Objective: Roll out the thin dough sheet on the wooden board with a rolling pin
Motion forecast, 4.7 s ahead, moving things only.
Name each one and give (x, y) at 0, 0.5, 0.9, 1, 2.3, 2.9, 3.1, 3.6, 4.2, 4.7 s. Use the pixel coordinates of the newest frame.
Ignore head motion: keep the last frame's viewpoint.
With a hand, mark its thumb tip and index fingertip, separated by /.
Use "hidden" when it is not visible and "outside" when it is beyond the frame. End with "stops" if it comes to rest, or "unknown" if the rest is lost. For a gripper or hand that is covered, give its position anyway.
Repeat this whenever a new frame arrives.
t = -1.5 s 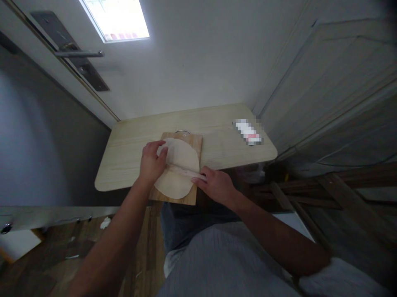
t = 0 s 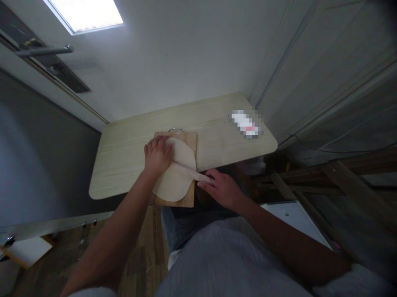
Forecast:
wooden rolling pin: (187, 172) (194, 170) (197, 163) (198, 163) (200, 156) (202, 154) (201, 153) (202, 152) (203, 149) (203, 146)
left hand: (170, 145)/(169, 138) (174, 141)/(173, 134) (177, 132)/(175, 129) (177, 132)/(175, 129) (185, 135)/(180, 132) (187, 138)/(184, 133) (190, 146)/(187, 135) (192, 141)/(189, 132) (194, 135)/(192, 128) (197, 128)/(196, 124)
right hand: (200, 183)/(204, 180) (207, 179)/(210, 176) (213, 167)/(214, 169) (213, 166)/(214, 168) (215, 155)/(216, 154) (215, 154)/(218, 154) (215, 154)/(219, 154) (217, 151)/(219, 150) (219, 148)/(220, 147) (221, 146)/(221, 146)

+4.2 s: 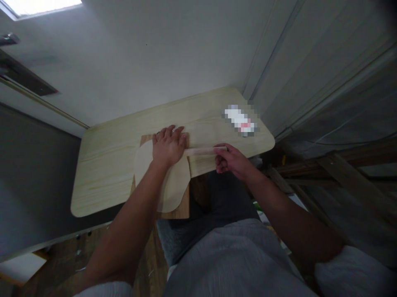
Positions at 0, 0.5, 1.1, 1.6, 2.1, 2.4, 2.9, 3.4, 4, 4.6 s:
wooden rolling pin: (196, 152) (196, 149) (196, 146) (195, 153) (193, 165) (190, 167) (183, 156) (184, 154) (184, 149) (185, 148)
left hand: (185, 137)/(183, 128) (188, 129)/(186, 124) (187, 124)/(185, 122) (188, 139)/(180, 132) (188, 173)/(173, 156) (178, 176)/(174, 168) (161, 151)/(157, 144) (164, 135)/(162, 132) (161, 119)/(161, 124) (171, 129)/(169, 126)
right hand: (213, 150)/(214, 149) (215, 148)/(215, 148) (217, 146)/(215, 147) (216, 149)/(215, 149) (209, 157)/(211, 157) (207, 160)/(210, 162) (200, 157)/(203, 154) (200, 152)/(205, 154) (200, 149)/(204, 151) (201, 149)/(203, 149)

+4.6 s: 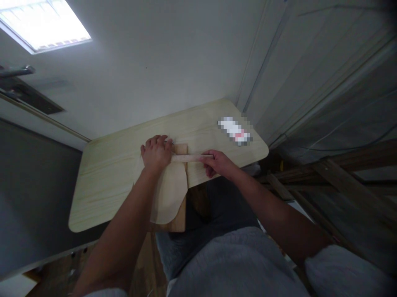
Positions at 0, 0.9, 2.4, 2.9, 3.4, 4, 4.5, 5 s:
wooden rolling pin: (183, 158) (185, 154) (185, 156) (186, 152) (185, 156) (186, 171) (184, 174) (184, 163)
right hand: (198, 159)/(201, 159) (202, 155)/(202, 154) (199, 157)/(201, 156) (203, 154)/(205, 152) (202, 155)/(203, 155) (197, 159)/(201, 159) (197, 174)/(198, 171) (200, 161)/(203, 161)

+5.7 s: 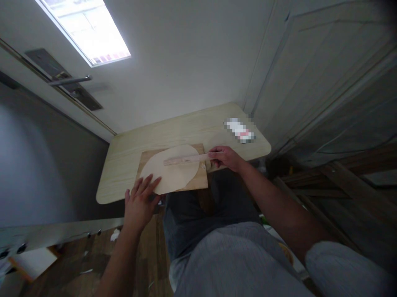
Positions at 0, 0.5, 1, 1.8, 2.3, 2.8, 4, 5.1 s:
wooden rolling pin: (192, 158) (192, 162) (191, 161) (189, 163) (190, 168) (188, 165) (189, 160) (190, 153)
thin round dough sheet: (171, 169) (172, 169) (174, 168) (178, 169) stops
left hand: (158, 193)/(159, 178) (151, 189)/(152, 173) (149, 176)/(146, 159) (153, 165)/(152, 155) (172, 157)/(172, 152) (173, 151)/(171, 146) (182, 152)/(179, 144) (179, 137)/(177, 135)
right hand: (208, 156)/(209, 157) (206, 160)/(207, 158) (207, 156)/(209, 157) (206, 161)/(207, 159) (208, 169)/(209, 162) (202, 160)/(206, 159) (203, 161)/(205, 158) (206, 152)/(207, 148)

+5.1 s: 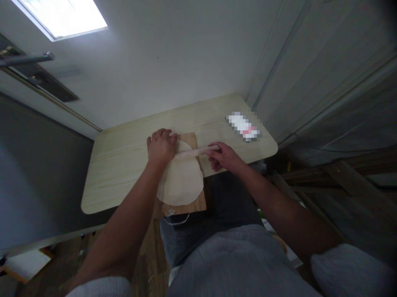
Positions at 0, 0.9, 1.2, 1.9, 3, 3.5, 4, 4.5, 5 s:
wooden rolling pin: (189, 154) (190, 165) (190, 161) (189, 153) (190, 154) (190, 151) (190, 147) (190, 143) (192, 150)
left hand: (175, 135)/(173, 133) (182, 156)/(174, 145) (181, 149)/(174, 139) (176, 134)/(172, 131) (177, 143)/(175, 140) (176, 143)/(173, 137) (176, 135)/(173, 129) (176, 133)/(174, 127) (179, 144)/(174, 137)
right hand: (206, 152)/(208, 148) (204, 156)/(208, 158) (205, 156)/(208, 154) (207, 151)/(209, 148) (207, 151)/(209, 148) (208, 150)/(210, 145) (209, 150)/(211, 140) (209, 150)/(213, 140) (207, 150)/(210, 144)

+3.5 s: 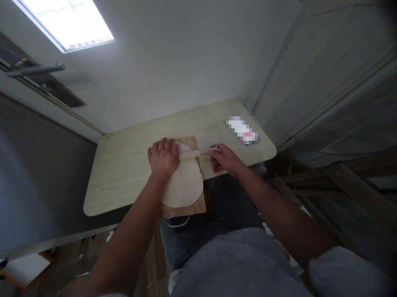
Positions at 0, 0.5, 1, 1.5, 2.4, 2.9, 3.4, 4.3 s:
wooden rolling pin: (190, 154) (190, 150) (191, 147) (192, 153) (190, 147) (188, 143) (192, 150) (192, 148)
left hand: (177, 146)/(174, 141) (177, 139)/(174, 132) (177, 136)/(175, 131) (180, 147)/(175, 140) (177, 137)/(174, 131) (175, 129)/(171, 126) (178, 143)/(175, 137) (180, 138)/(178, 132)

